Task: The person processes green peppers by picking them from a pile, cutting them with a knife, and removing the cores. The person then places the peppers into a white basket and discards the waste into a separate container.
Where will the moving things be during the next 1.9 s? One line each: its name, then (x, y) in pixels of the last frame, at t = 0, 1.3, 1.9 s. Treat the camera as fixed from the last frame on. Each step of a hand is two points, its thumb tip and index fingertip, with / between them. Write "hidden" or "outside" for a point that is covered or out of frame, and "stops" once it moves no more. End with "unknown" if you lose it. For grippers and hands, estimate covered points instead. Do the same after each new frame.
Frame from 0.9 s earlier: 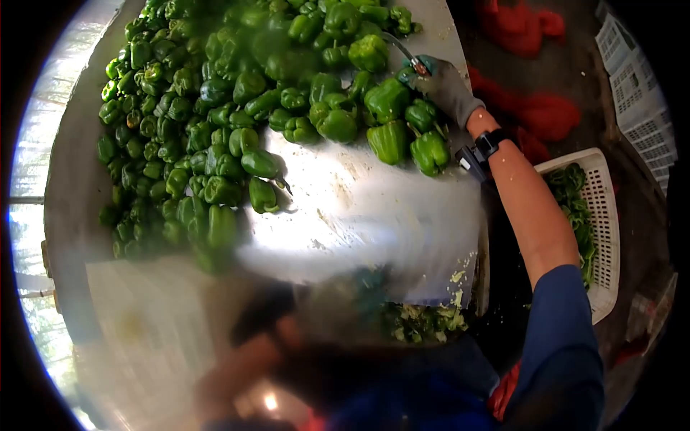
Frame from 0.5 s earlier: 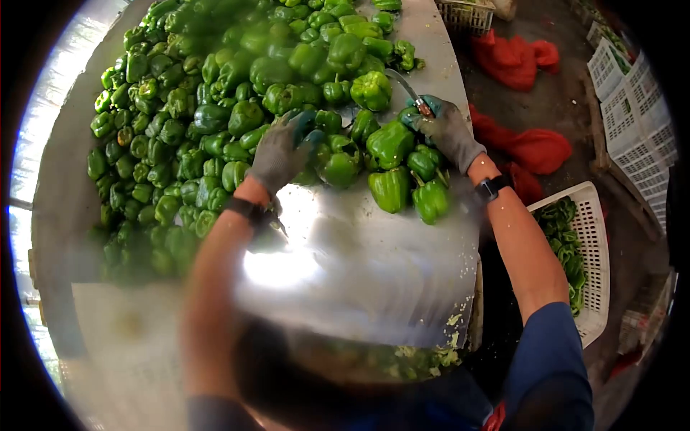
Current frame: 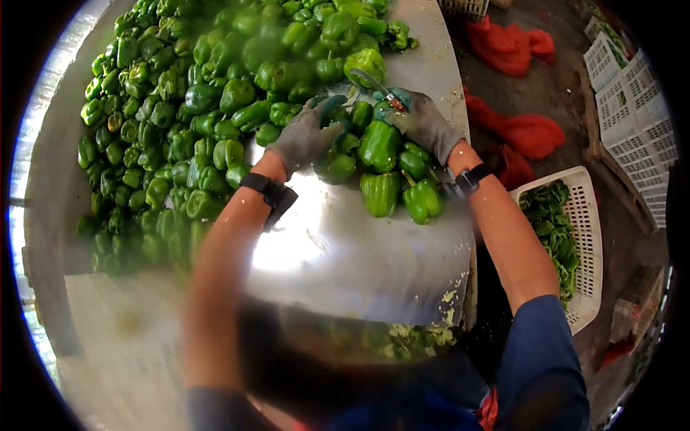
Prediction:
small curved knife: (382, 91) (436, 227) (436, 319)
large green bell pepper: (379, 145) (364, 241) (364, 241)
blocky light green pepper: (379, 194) (374, 296) (374, 296)
bright green pepper with stem: (423, 200) (416, 299) (418, 323)
small dark green pepper: (415, 161) (411, 281) (411, 281)
round green pepper: (335, 166) (326, 283) (326, 283)
small green pepper: (361, 116) (363, 209) (363, 209)
small green pepper: (337, 116) (330, 203) (330, 203)
left hand: (343, 125)/(339, 95) (285, 292)/(262, 272) (390, 330)/(378, 303)
right hand: (381, 111)/(379, 98) (419, 249)/(432, 226) (413, 334)/(430, 300)

